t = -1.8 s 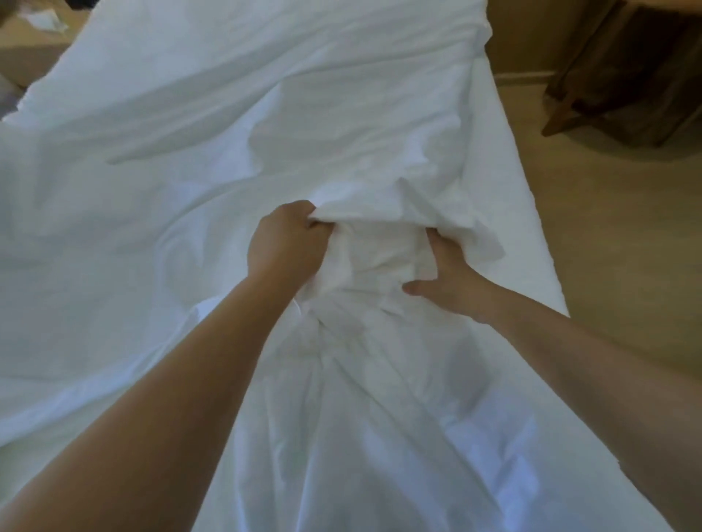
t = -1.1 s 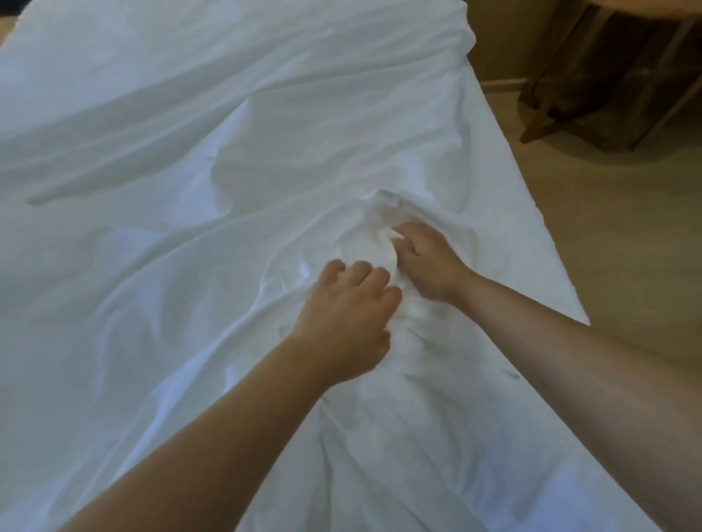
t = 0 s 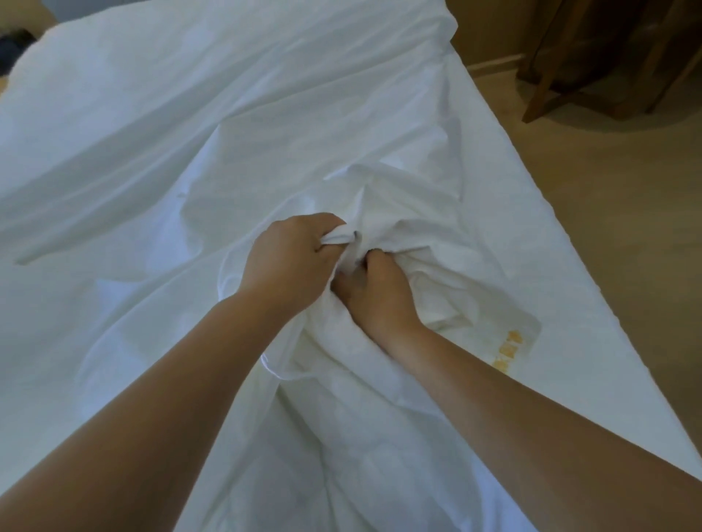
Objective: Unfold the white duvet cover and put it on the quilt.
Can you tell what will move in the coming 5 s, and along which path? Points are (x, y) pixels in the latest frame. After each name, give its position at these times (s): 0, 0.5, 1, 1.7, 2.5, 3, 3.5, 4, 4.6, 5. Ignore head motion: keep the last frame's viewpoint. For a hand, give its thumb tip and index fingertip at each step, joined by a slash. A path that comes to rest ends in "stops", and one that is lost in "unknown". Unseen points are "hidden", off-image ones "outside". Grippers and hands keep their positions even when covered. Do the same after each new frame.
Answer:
white duvet cover: (263, 165) (252, 181) (303, 309) (356, 481) (353, 527) (332, 479) (526, 395) outside (345, 420) (317, 508)
white quilt: (351, 439) (372, 504) hidden hidden hidden hidden hidden hidden hidden hidden
left hand: (345, 229)/(350, 247) (340, 331)/(352, 280) (498, 516)/(498, 497) outside outside/(573, 527) outside outside outside (522, 513)/(470, 505) (584, 498)/(472, 464)
right hand: (324, 267)/(344, 264) (373, 335)/(364, 315) (543, 428)/(539, 392) outside outside/(574, 472) outside (675, 445)/outside outside outside outside

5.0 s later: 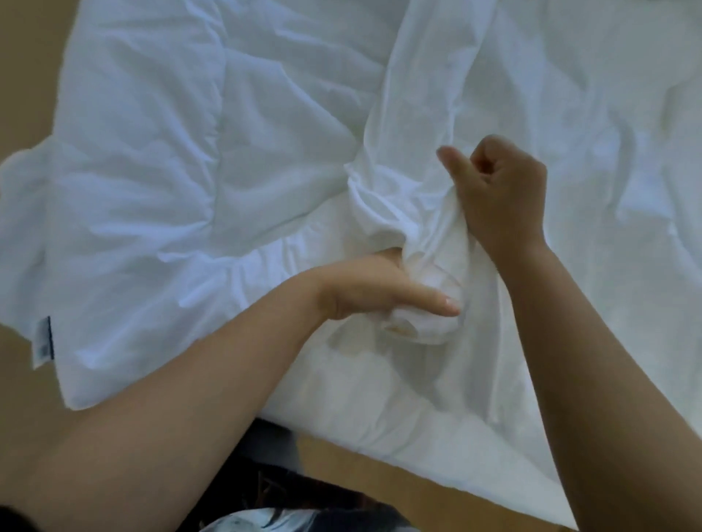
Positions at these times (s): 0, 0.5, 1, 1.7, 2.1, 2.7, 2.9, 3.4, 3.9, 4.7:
white duvet cover: (570, 186) (569, 168) (570, 186) (582, 196) (565, 208) (562, 212) (563, 210) (543, 218) (536, 230) (511, 244)
left hand: (460, 313)/(455, 275) (448, 241)/(451, 238) (433, 226)/(436, 225) (439, 300)/(447, 288) (439, 248)/(432, 248) (420, 289)/(444, 277) (464, 333)/(457, 314) (380, 341)/(379, 329) (394, 330)/(394, 324) (316, 321)/(344, 321)
right hand: (441, 144)/(476, 181) (430, 161)/(463, 203) (428, 177)/(439, 219) (464, 178)/(493, 219) (428, 220)/(422, 259) (439, 239)/(461, 256) (439, 233)/(441, 246) (360, 288)/(389, 254) (310, 328)/(336, 303) (352, 308)/(345, 237)

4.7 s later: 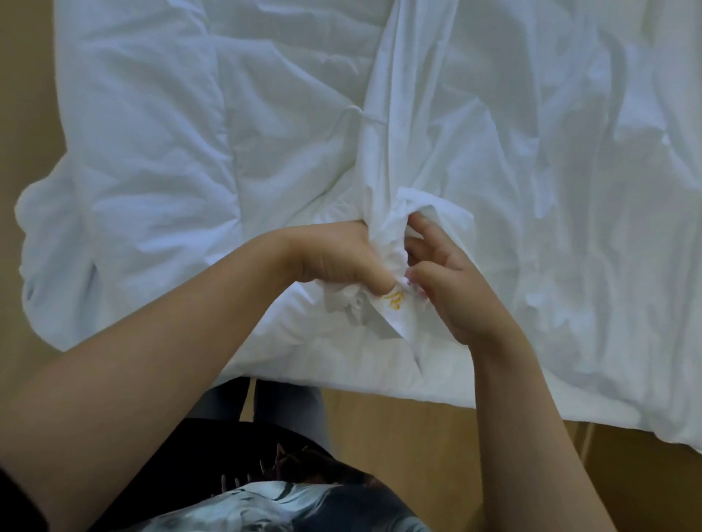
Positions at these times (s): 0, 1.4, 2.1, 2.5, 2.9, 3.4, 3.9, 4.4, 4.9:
white duvet cover: (548, 186) (520, 174) (516, 176) (525, 200) (457, 203) (518, 220) (502, 233) (516, 239) (502, 237)
white quilt: (219, 143) (219, 143) (219, 143) (219, 143) (215, 176) (253, 126) (250, 122) (259, 107) (253, 108)
left hand: (380, 290)/(402, 286) (371, 284)/(362, 298) (348, 320)/(358, 293) (342, 347)/(357, 313) (235, 379)/(248, 302) (348, 168)/(342, 189) (325, 309)/(360, 290) (378, 251)/(373, 265) (358, 337)/(358, 301)
right hand: (402, 273)/(383, 209) (339, 250)/(350, 251) (345, 271)/(355, 267) (368, 293)/(364, 288) (337, 287)/(360, 265) (359, 314)/(367, 287) (355, 274)/(367, 254) (384, 277)/(389, 262) (355, 256)/(349, 278)

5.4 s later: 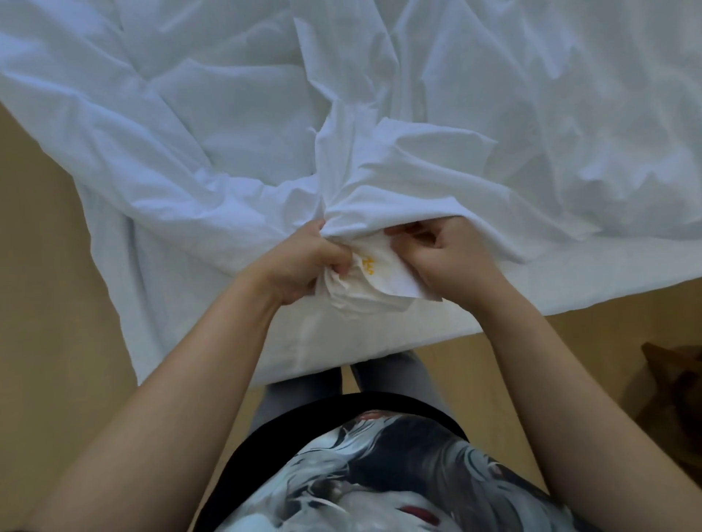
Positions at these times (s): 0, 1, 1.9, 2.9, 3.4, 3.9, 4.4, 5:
white duvet cover: (505, 132) (507, 148) (503, 162) (492, 183) (479, 179) (476, 182) (493, 172) (503, 163)
white quilt: (175, 132) (212, 139) (223, 119) (249, 126) (219, 119) (221, 130) (202, 160) (229, 288)
left hand: (339, 276)/(361, 249) (382, 251)/(391, 233) (377, 241)/(393, 235) (386, 269)/(394, 245) (357, 265)/(379, 254) (353, 279)/(373, 267) (377, 253)/(379, 227) (387, 253)/(382, 249)
right hand: (387, 236)/(383, 228) (427, 283)/(394, 272) (423, 268)/(408, 251) (422, 283)/(388, 250) (382, 270)/(389, 263) (412, 271)/(384, 254) (449, 284)/(480, 292) (390, 261)/(383, 236)

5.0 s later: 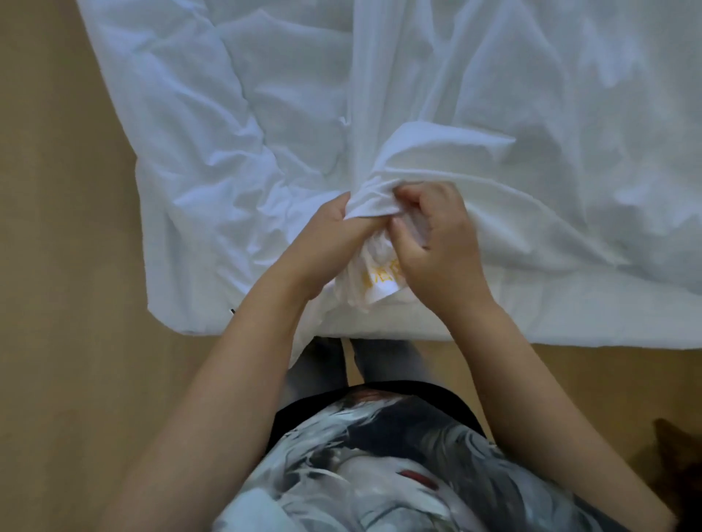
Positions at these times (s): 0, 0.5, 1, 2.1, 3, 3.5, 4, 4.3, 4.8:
white duvet cover: (526, 143) (520, 145) (509, 145) outside outside outside outside outside outside
white quilt: (241, 132) (241, 132) (241, 132) (394, 76) outside outside outside outside hidden
left hand: (396, 213)/(393, 209) (372, 222)/(368, 212) (337, 287)/(338, 266) (558, 138)/(549, 142) outside outside outside outside/(693, 167) outside
right hand: (397, 221)/(397, 197) (374, 229)/(366, 246) (351, 239)/(353, 227) (571, 170)/(575, 164) outside outside outside outside outside

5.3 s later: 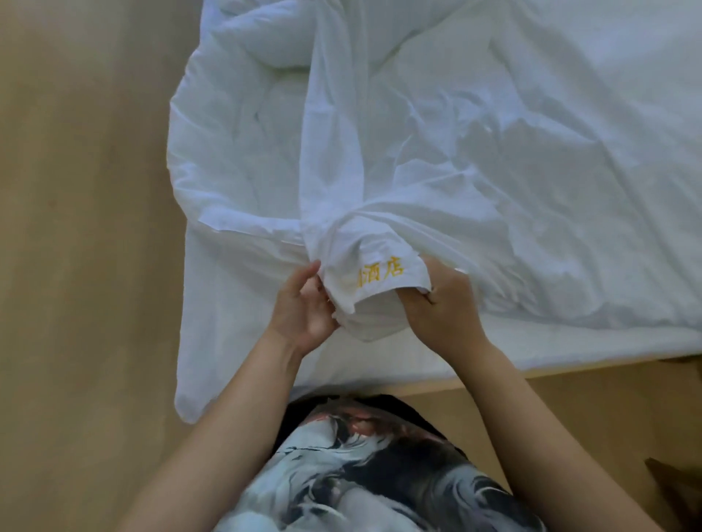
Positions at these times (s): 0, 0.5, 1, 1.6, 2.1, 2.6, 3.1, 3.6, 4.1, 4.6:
white duvet cover: (505, 176) (519, 172) (542, 175) (504, 182) (447, 198) (338, 205) (330, 225) (341, 204) (524, 223) (639, 261)
white quilt: (247, 143) (246, 141) (263, 129) (248, 130) (247, 148) (189, 206) (216, 227) (241, 182) (447, 126) (564, 153)
left hand: (331, 262)/(351, 258) (353, 255)/(381, 254) (352, 234)/(346, 248) (333, 260)/(325, 271) (336, 362)/(323, 366) (313, 349)/(306, 359) (245, 292)/(244, 287) (273, 230)/(269, 220) (421, 159)/(385, 146) (604, 268)/(596, 234)
right hand: (400, 272)/(411, 289) (422, 227)/(411, 233) (471, 254)/(461, 263) (351, 316)/(357, 310) (290, 288)/(324, 255) (221, 246)/(218, 251) (244, 287)/(260, 247) (238, 216)/(275, 212) (511, 171)/(505, 175) (640, 258)/(667, 257)

